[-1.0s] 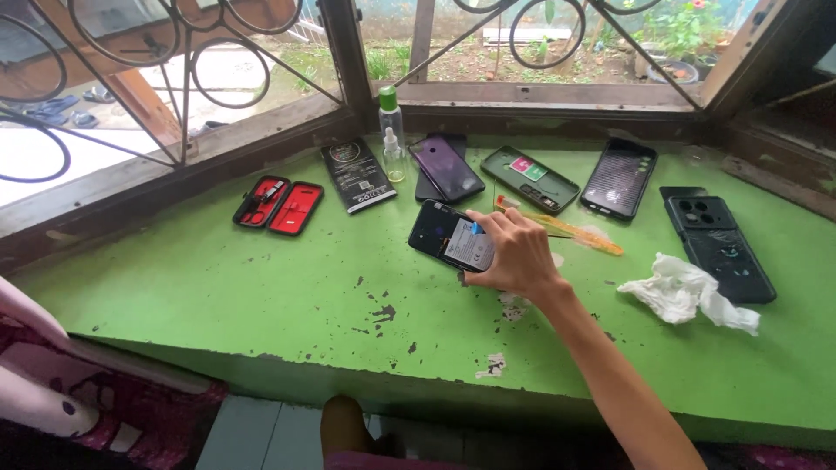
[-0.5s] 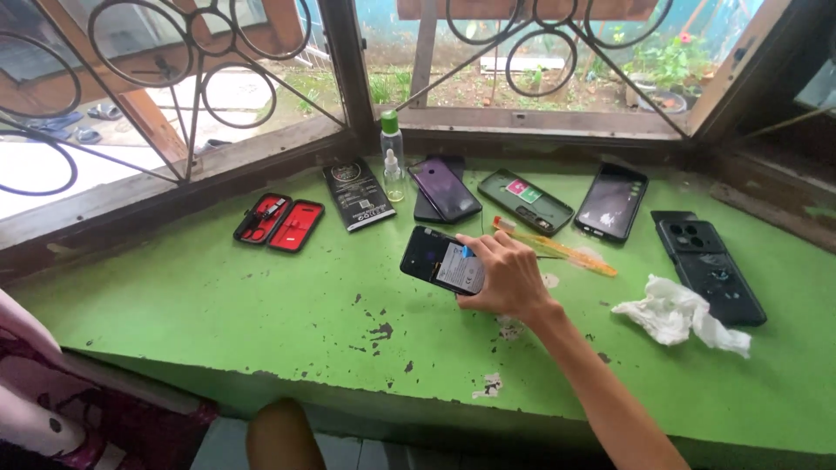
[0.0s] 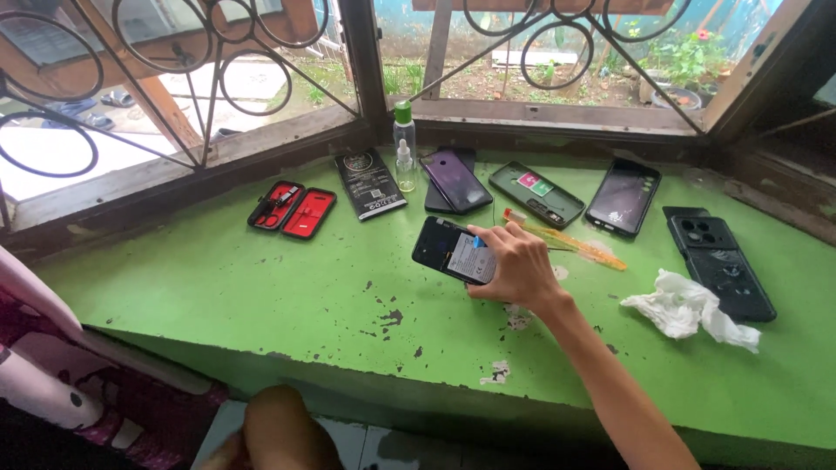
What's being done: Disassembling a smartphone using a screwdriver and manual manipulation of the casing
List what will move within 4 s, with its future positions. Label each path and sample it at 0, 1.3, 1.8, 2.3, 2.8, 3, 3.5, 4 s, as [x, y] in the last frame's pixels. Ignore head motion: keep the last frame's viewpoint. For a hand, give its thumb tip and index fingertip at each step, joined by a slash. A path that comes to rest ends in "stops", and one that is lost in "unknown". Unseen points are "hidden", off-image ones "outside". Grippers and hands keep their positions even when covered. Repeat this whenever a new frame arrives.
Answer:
black smartphone with exposed battery: [464, 255] [463, 236] stops
blue screwdriver: [478, 243] [502, 222] [517, 238] [447, 272] [440, 271] [434, 268] [435, 267] [431, 256]
left hand: [235, 459]/[244, 456] [466, 275]/[450, 210] [465, 273]/[449, 210] [464, 269]/[447, 207] [460, 267]/[445, 208] stops
right hand: [465, 287]/[470, 231] [485, 255]/[486, 205] [515, 251]/[520, 238] [448, 285]/[450, 272] [441, 278]/[441, 268] [434, 280]/[437, 268] [429, 272]/[432, 263] [430, 270]/[432, 252]

